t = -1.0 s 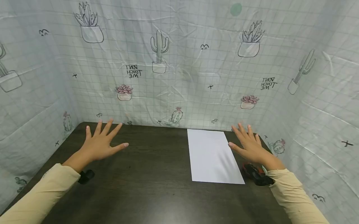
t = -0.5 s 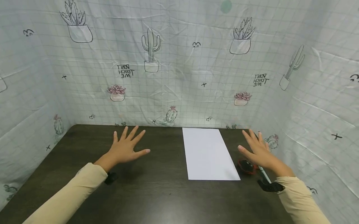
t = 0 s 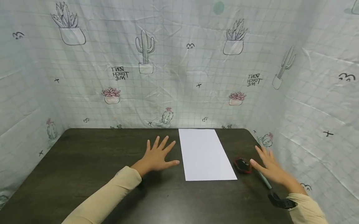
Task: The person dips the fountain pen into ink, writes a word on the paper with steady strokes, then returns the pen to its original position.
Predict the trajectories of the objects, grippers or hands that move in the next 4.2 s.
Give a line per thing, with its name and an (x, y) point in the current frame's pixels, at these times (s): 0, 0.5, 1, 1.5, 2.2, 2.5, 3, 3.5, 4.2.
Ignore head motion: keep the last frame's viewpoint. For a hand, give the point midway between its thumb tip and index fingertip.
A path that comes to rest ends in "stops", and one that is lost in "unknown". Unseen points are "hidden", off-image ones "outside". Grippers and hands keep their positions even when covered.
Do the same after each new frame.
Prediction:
pale green fountain pen: (263, 177) (263, 177) (263, 177) (263, 177) (261, 175) (261, 174) (261, 174) (259, 170) (258, 163)
right hand: (259, 152) (266, 158) (272, 160) (269, 164) (262, 169) (261, 168) (262, 168) (261, 162) (261, 154)

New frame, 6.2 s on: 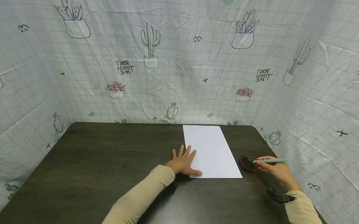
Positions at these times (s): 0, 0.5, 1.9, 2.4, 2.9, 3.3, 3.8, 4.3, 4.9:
pale green fountain pen: (270, 161) (266, 161) (262, 159) (265, 158) (264, 159) (267, 159) (259, 148) (233, 139) (215, 138)
right hand: (261, 160) (259, 161) (255, 161) (259, 161) (257, 161) (259, 160) (251, 148) (228, 139) (211, 139)

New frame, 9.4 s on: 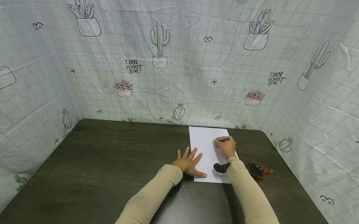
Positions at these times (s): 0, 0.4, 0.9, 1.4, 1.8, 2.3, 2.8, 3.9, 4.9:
pale green fountain pen: (223, 139) (223, 140) (223, 142) (223, 144) (223, 146) (222, 149) (222, 150) (227, 145) (224, 145)
right hand: (221, 140) (221, 140) (221, 142) (222, 145) (222, 147) (221, 149) (221, 151) (224, 145) (223, 146)

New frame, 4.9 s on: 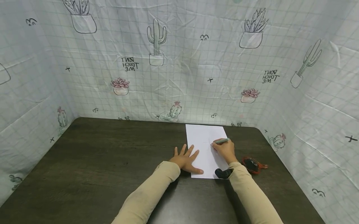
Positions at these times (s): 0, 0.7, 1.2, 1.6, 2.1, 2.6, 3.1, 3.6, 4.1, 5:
pale green fountain pen: (220, 142) (221, 143) (224, 145) (226, 147) (229, 149) (229, 148) (235, 148) (243, 149) (255, 154) (264, 166)
right hand: (219, 143) (220, 144) (223, 146) (225, 148) (226, 149) (226, 149) (231, 148) (238, 149) (248, 151) (260, 156)

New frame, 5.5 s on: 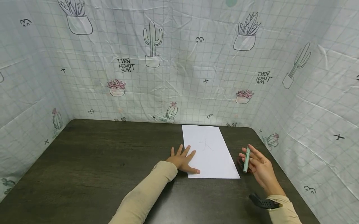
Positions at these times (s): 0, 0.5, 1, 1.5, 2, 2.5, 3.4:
pale green fountain pen: (247, 160) (247, 160) (257, 163) (265, 173) stops
right hand: (254, 149) (254, 150) (259, 157) (268, 167) stops

